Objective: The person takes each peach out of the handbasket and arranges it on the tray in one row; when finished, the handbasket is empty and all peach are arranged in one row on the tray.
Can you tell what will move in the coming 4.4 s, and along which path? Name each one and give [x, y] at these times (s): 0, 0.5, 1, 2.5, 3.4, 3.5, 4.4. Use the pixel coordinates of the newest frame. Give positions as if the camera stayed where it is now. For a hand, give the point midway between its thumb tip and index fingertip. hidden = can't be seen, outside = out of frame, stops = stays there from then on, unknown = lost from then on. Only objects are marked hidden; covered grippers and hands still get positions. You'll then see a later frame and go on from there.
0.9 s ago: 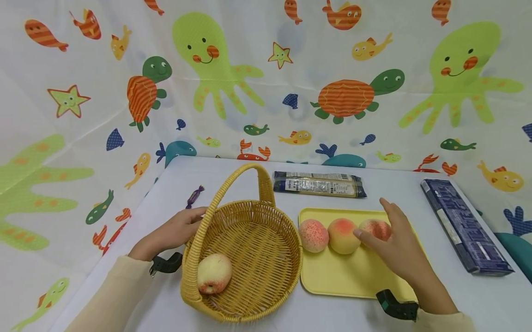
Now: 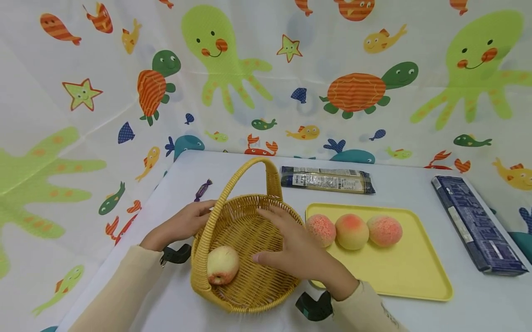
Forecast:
pale yellow peach with pink blush: [223, 265] [223, 265] [222, 265] [284, 234] [372, 238] [381, 238] [422, 229]
right hand: [249, 232] [220, 239] [209, 258] [274, 232] [365, 232] [373, 232] [419, 221]

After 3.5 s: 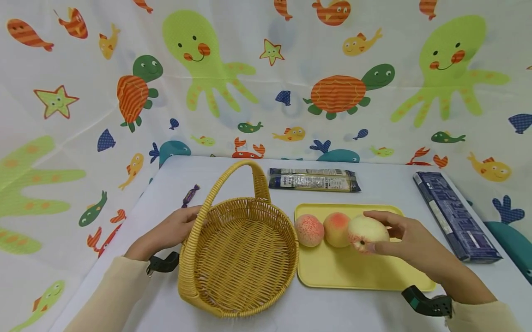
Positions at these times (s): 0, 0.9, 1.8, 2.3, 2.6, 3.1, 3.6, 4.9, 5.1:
pale yellow peach with pink blush: [367, 234] [406, 223] [404, 224] stops
right hand: [360, 229] [402, 216] [400, 216] [400, 217] [398, 221] [398, 217] [395, 220] stops

